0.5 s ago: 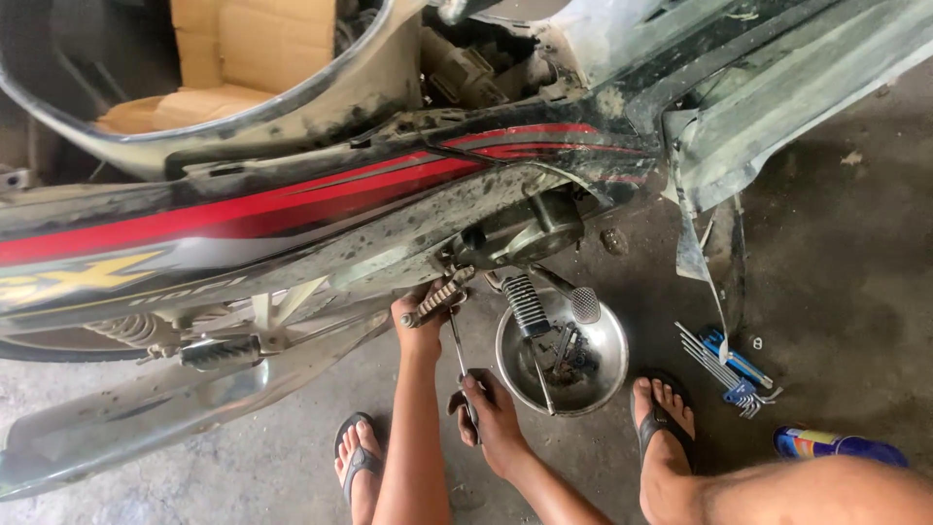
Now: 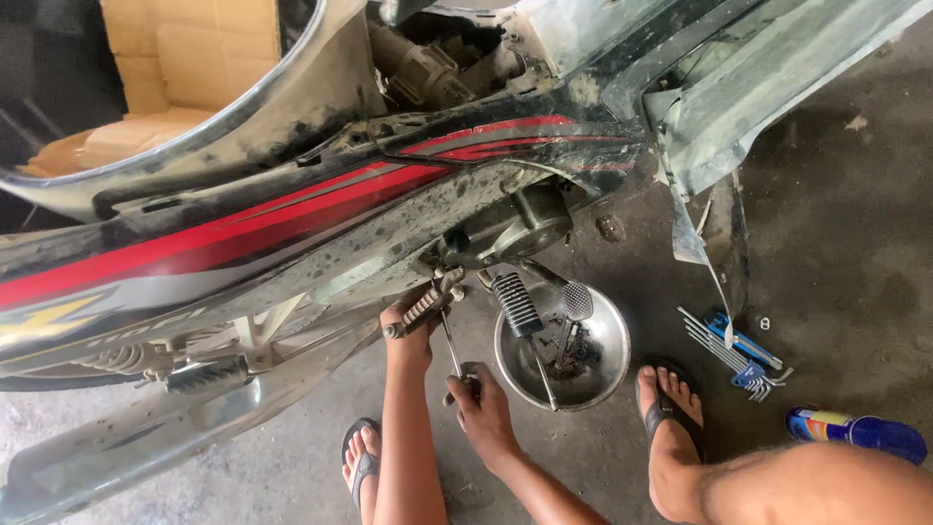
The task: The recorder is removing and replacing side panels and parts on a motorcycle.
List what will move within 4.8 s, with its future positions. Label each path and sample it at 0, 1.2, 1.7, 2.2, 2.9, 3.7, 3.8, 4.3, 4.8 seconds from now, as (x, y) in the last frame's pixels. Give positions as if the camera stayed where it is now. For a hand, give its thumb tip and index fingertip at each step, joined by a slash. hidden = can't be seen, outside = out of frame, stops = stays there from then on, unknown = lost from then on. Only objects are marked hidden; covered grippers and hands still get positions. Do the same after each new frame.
left hand: (424, 294)/(433, 283) (444, 316)/(436, 311) (449, 324)/(453, 319) (454, 330)/(455, 331) (454, 319)/(452, 311) (458, 334)/(455, 335) (460, 335)/(454, 338) (451, 326)/(451, 326) (451, 330)/(444, 314)
right hand: (448, 377)/(454, 381) (450, 383)/(457, 387) (462, 378)/(455, 397) (467, 378)/(462, 393) (469, 380)/(460, 385) (477, 368)/(466, 384) (462, 377)/(464, 386) (465, 373)/(452, 385) (472, 373)/(465, 378)

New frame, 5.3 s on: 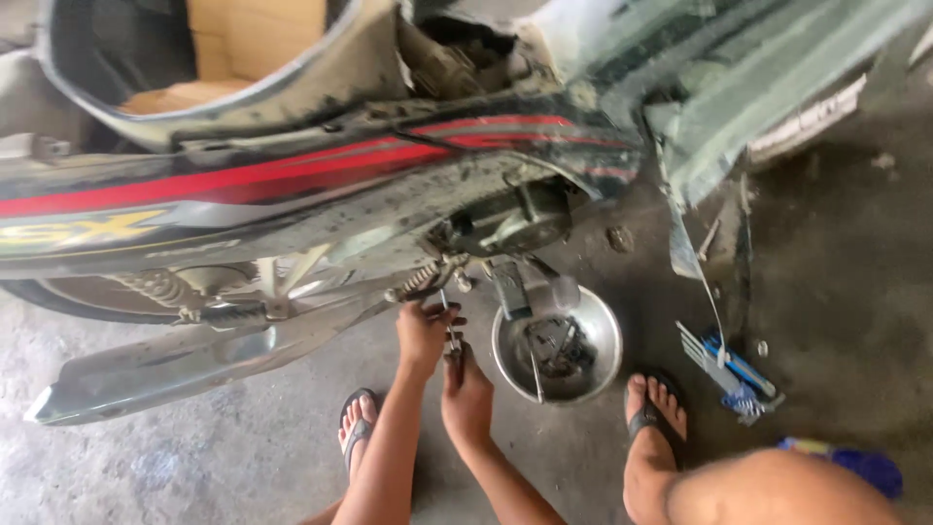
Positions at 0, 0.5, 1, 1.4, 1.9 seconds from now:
left hand: (453, 310)/(442, 288) (437, 317)/(455, 323) (444, 326)/(458, 357) (441, 326)/(457, 358) (447, 331)/(453, 360)
right hand: (453, 356)/(456, 354) (446, 351)/(442, 356) (457, 352)/(440, 354) (459, 353)/(444, 366) (456, 350)/(439, 369)

